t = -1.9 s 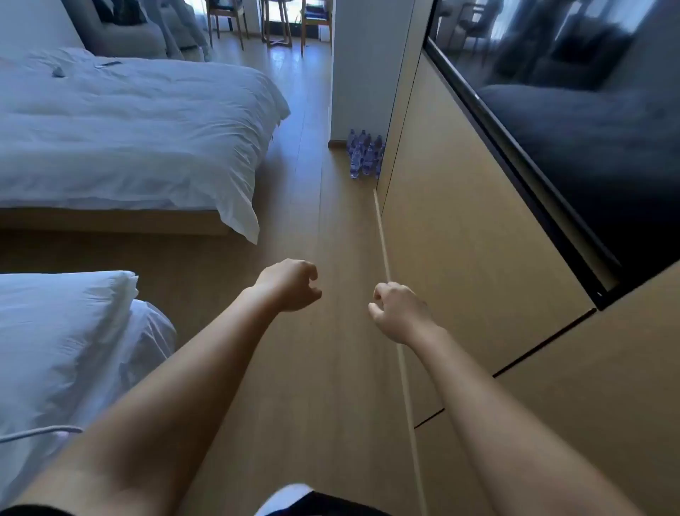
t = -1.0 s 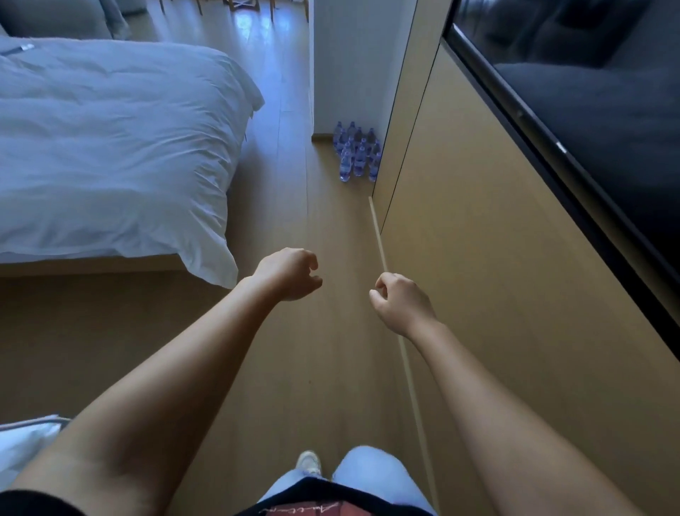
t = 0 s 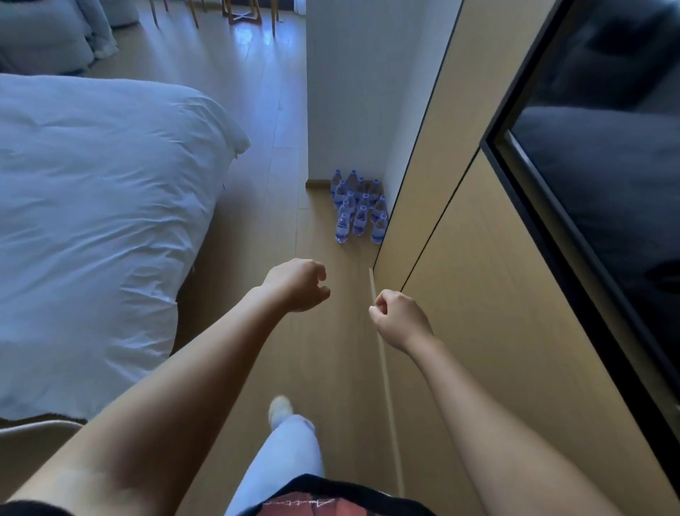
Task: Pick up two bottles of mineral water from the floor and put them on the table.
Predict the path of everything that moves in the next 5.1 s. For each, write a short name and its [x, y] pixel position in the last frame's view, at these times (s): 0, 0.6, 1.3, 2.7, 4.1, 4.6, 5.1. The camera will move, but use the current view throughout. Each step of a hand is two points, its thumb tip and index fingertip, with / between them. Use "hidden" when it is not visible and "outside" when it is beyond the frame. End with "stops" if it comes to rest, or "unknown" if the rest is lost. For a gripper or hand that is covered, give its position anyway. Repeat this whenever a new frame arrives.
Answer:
clear water bottle with blue cap: [342, 228] [342, 228] [342, 228] [342, 228] [337, 173] [314, 102] [263, 55]
clear water bottle with blue cap: [360, 219] [360, 219] [360, 219] [360, 219] [353, 173] [335, 100] [286, 57]
left hand: [328, 283]/[325, 273] [327, 157]/[327, 157] [339, 143]/[338, 146] [349, 211]/[347, 210] [339, 167]/[335, 164] [314, 89]/[311, 86] [265, 38]/[261, 35]
right hand: [374, 305]/[378, 310] [356, 180]/[359, 186] [363, 156]/[365, 160] [360, 204]/[364, 203] [353, 165]/[357, 164] [335, 86]/[338, 87] [284, 39]/[287, 40]

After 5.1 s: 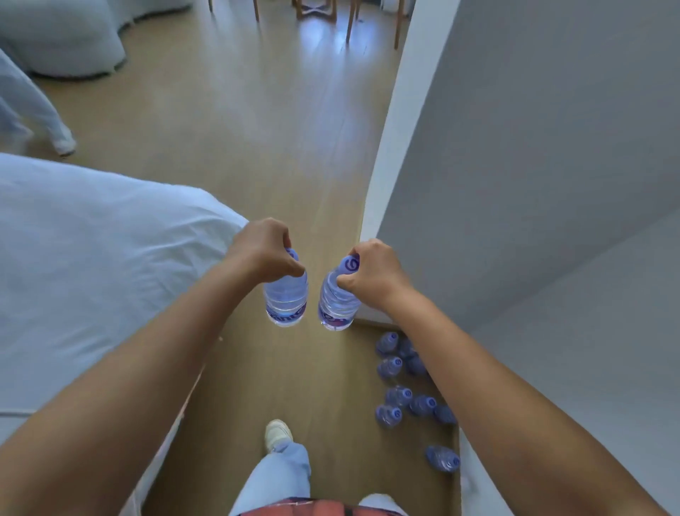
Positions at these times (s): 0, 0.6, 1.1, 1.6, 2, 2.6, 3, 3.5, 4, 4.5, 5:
clear water bottle with blue cap: [286, 293] [258, 185] [275, 95] [296, 39] outside outside outside outside outside outside outside
clear water bottle with blue cap: [340, 295] [309, 197] [321, 118] [332, 65] [343, 30] [385, 8] outside outside outside outside [522, 5]
left hand: [296, 266]/[288, 258] [266, 158]/[259, 147] [284, 71]/[281, 64] [308, 20]/[303, 7] outside outside outside outside outside outside outside
right hand: [343, 273]/[351, 269] [304, 162]/[313, 161] [317, 78]/[328, 79] [329, 23]/[334, 17] outside outside outside outside outside outside outside

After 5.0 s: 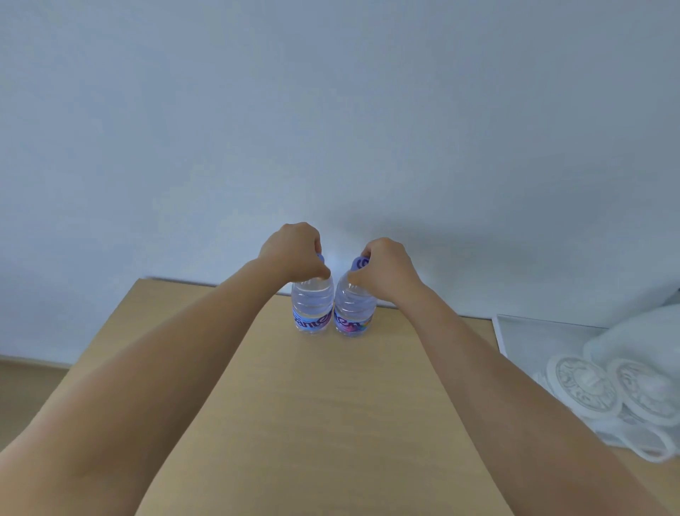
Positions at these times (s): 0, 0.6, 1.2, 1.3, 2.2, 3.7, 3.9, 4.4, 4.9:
clear water bottle with blue cap: [355, 299] [365, 301] [366, 282] [366, 282] [366, 282] hidden hidden hidden hidden
left hand: [323, 271]/[317, 260] [324, 262]/[317, 252] [366, 330]/[358, 320] [384, 346]/[376, 335] outside unknown
right hand: [364, 275]/[366, 270] [359, 272]/[373, 267] [394, 331]/[403, 336] [416, 351]/[420, 357] outside unknown

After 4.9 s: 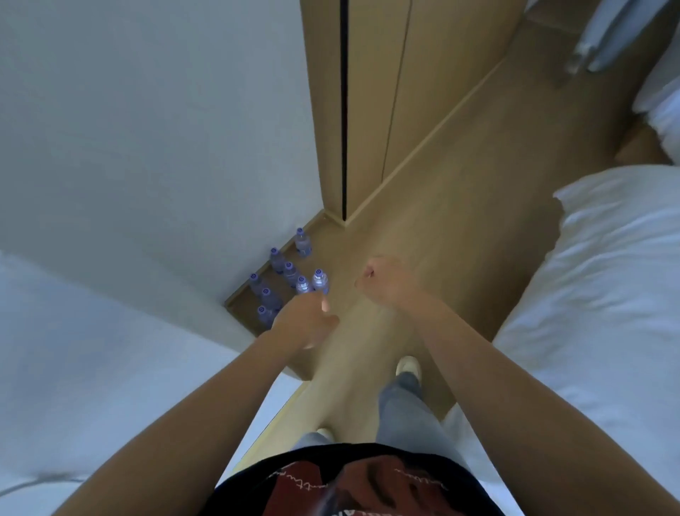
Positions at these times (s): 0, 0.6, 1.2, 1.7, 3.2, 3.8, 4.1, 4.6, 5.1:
clear water bottle with blue cap: [304, 286] [304, 286] [304, 286] [304, 286] [306, 285] [305, 270] [305, 273] [316, 336] outside
clear water bottle with blue cap: [320, 282] [320, 282] [320, 282] [320, 282] [319, 278] [322, 257] [317, 257] [318, 307] [331, 481]
left hand: [325, 314]/[321, 320] [317, 266]/[312, 266] [293, 270]/[290, 274] [301, 285]/[297, 291] [311, 289]/[299, 286] [312, 275]/[301, 273] [309, 277]/[296, 280] [316, 342]/[309, 350] outside
right hand: [358, 276]/[364, 280] [352, 220]/[356, 221] [324, 236]/[325, 236] [319, 261]/[318, 260] [325, 280]/[320, 275] [326, 258]/[321, 253] [320, 256]/[313, 251] [316, 306]/[308, 297] [302, 497]/[285, 469]

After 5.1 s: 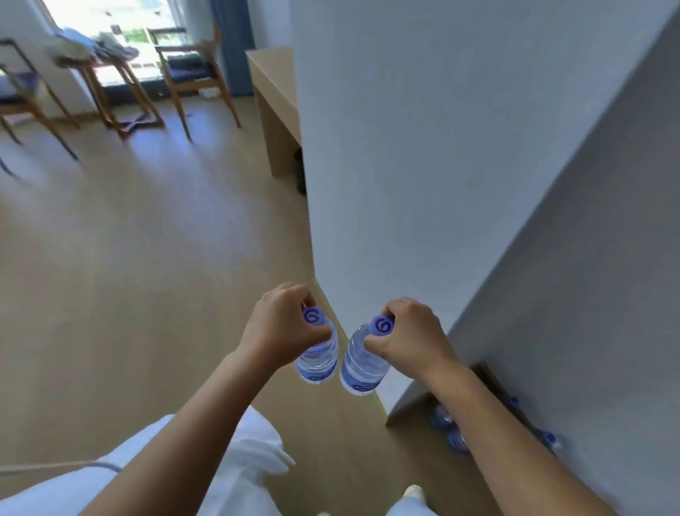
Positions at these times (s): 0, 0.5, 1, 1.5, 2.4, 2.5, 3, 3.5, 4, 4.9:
clear water bottle with blue cap: [317, 349] [238, 253] [207, 153] [188, 93] [247, 30] [254, 28] [281, 24] [302, 17] [306, 19] [300, 24]
clear water bottle with blue cap: [365, 359] [290, 245] [248, 158] [218, 100] [267, 41] [272, 37] [296, 31] [310, 23] [314, 28] [308, 30]
left hand: [322, 326]/[310, 314] [242, 228]/[231, 222] [209, 140]/[199, 135] [198, 90]/[191, 82] [257, 30]/[253, 23] [264, 26]/[261, 23] [292, 25]/[292, 22] [314, 24]/[316, 22] [321, 29]/[320, 23] [302, 61]/[301, 61]
right hand: [369, 334]/[387, 329] [287, 221]/[298, 213] [241, 139]/[255, 138] [221, 88]/[230, 85] [272, 35]/[278, 32] [277, 32]/[283, 28] [303, 29]/[308, 25] [321, 28]/[322, 22] [326, 32]/[327, 27] [296, 54]/[305, 61]

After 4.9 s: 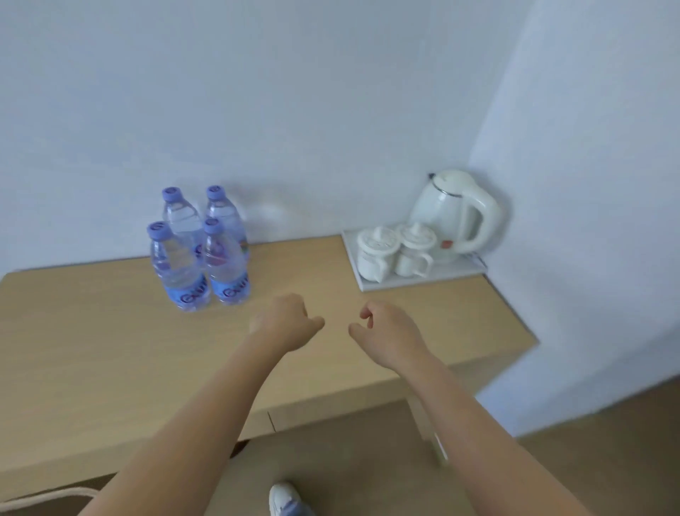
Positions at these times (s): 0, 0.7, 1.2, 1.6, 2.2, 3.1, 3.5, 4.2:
left hand: [321, 317]/[304, 319] [623, 467]/[598, 442] outside outside outside outside outside outside
right hand: [349, 318]/[359, 309] outside outside outside outside outside outside outside

